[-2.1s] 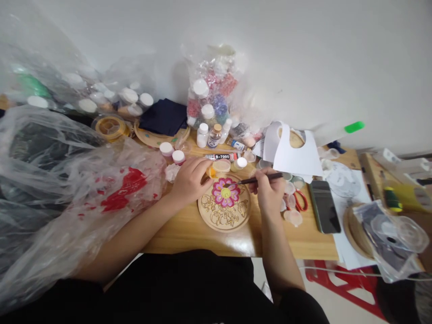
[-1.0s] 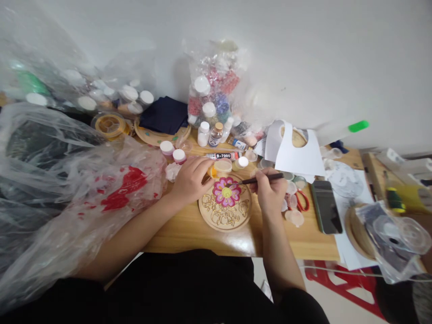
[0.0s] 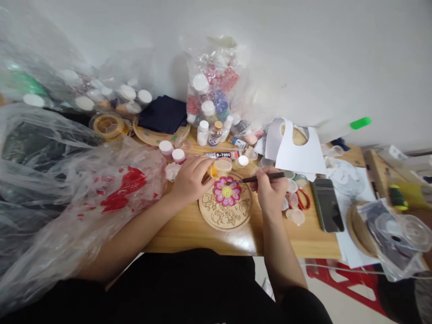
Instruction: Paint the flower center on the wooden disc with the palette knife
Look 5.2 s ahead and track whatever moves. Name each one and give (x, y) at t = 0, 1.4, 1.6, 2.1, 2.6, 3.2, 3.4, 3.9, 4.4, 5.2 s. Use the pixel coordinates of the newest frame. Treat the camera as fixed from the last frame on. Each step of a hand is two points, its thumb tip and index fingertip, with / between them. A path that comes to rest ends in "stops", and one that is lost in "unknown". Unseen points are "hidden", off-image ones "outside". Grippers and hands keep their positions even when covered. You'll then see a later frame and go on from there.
palette knife with dark handle: (259, 178) (272, 174) (263, 173) (252, 174) (251, 175) (256, 176) (255, 176) (252, 175) (253, 173) (252, 178)
right hand: (257, 169)/(255, 179) (275, 164)/(273, 174) (266, 164)/(264, 173) (256, 168)/(249, 176) (254, 168)/(249, 176) (258, 168)/(253, 177) (257, 168)/(252, 176) (256, 166)/(252, 175) (260, 163)/(255, 172) (254, 172)/(248, 180)

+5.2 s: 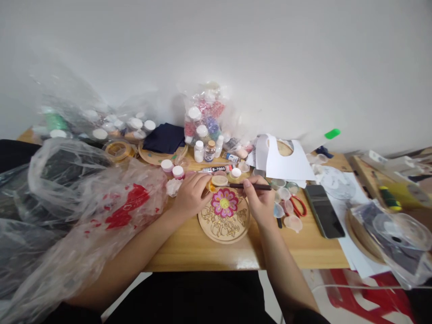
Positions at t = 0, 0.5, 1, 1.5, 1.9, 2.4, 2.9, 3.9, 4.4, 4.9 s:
palette knife with dark handle: (244, 186) (244, 184) (243, 183) (246, 182) (257, 182) (264, 200) (261, 200) stops
right hand: (244, 180)/(241, 189) (246, 175)/(244, 185) (245, 174)/(244, 185) (250, 171)/(248, 182) (262, 171)/(262, 184) (266, 190)/(266, 202) (262, 190)/(262, 202) (261, 193)/(262, 202) stops

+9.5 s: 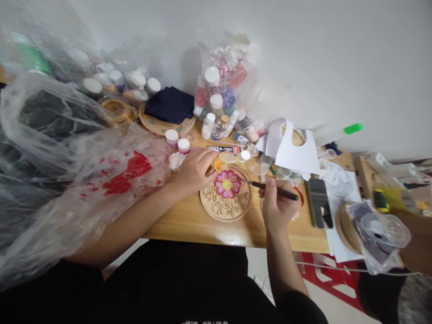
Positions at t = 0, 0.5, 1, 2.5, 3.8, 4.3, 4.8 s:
palette knife with dark handle: (268, 188) (268, 187) (266, 186) (259, 167) (264, 168) (276, 181) (269, 182)
right hand: (267, 180)/(264, 189) (265, 179)/(263, 189) (267, 177)/(266, 188) (265, 155)/(258, 167) (272, 157)/(265, 166) (279, 172)/(279, 181) (273, 172)/(271, 183)

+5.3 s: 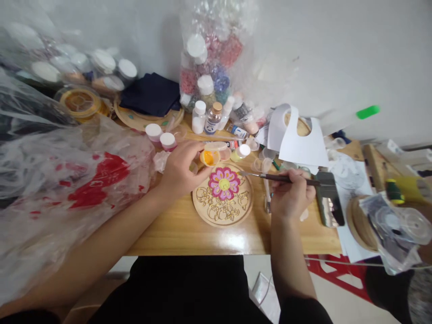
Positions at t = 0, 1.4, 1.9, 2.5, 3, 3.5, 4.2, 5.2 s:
palette knife with dark handle: (279, 178) (285, 187) (272, 189) stops
left hand: (210, 163)/(209, 151) (211, 165)/(213, 154) (212, 165)/(215, 154) stops
right hand: (290, 166)/(288, 180) (289, 180)/(286, 188) (276, 184)/(272, 189) (275, 183)/(271, 189) (275, 183)/(271, 189) (276, 183)/(272, 189) (274, 183)/(270, 190) (272, 184)/(268, 191)

